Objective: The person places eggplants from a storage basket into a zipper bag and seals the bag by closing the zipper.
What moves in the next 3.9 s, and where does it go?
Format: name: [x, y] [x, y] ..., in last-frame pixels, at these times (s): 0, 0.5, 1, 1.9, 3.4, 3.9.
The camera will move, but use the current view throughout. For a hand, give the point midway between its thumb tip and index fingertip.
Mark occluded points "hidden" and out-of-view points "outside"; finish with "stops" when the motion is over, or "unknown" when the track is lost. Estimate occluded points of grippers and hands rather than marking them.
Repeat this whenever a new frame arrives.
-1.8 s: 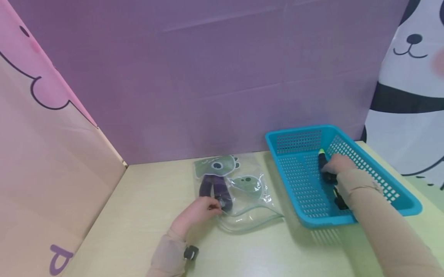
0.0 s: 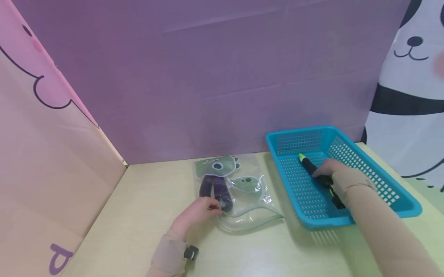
dark purple eggplant with green stem: [313, 170] [312, 172] [312, 166] [311, 157] [312, 142] [303, 142]

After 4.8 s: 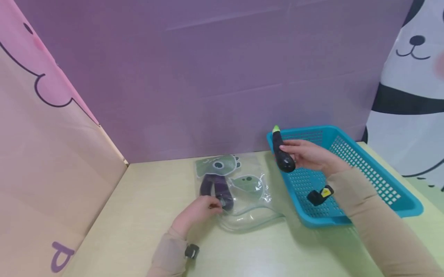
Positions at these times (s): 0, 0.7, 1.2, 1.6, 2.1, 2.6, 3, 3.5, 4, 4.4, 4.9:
dark purple eggplant with green stem: hidden [268, 171] [258, 188] [253, 202] [253, 207] [253, 211] [254, 214] [256, 218] [256, 220] [256, 222] [250, 219]

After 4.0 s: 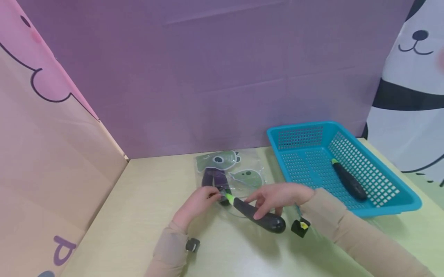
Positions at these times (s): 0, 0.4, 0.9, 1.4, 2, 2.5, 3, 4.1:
dark purple eggplant with green stem: [256, 215] [256, 217] [249, 213] [242, 210] [240, 204] [240, 200] [240, 197] [237, 193]
right hand: [249, 209] [250, 212] [244, 212] [240, 205] [238, 198] [238, 195] [241, 191] [236, 187]

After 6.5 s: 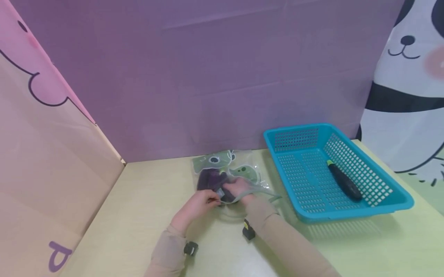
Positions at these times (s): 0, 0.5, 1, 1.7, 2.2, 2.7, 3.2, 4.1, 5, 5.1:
right hand: [228, 186] [229, 185] [230, 182] [229, 185] [232, 187] [236, 195] [239, 204] [241, 206] [245, 201] [246, 198]

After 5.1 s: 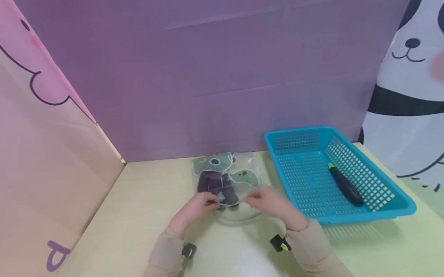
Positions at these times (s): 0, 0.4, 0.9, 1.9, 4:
right hand: [246, 200] [251, 195] [259, 188] [293, 170] unknown

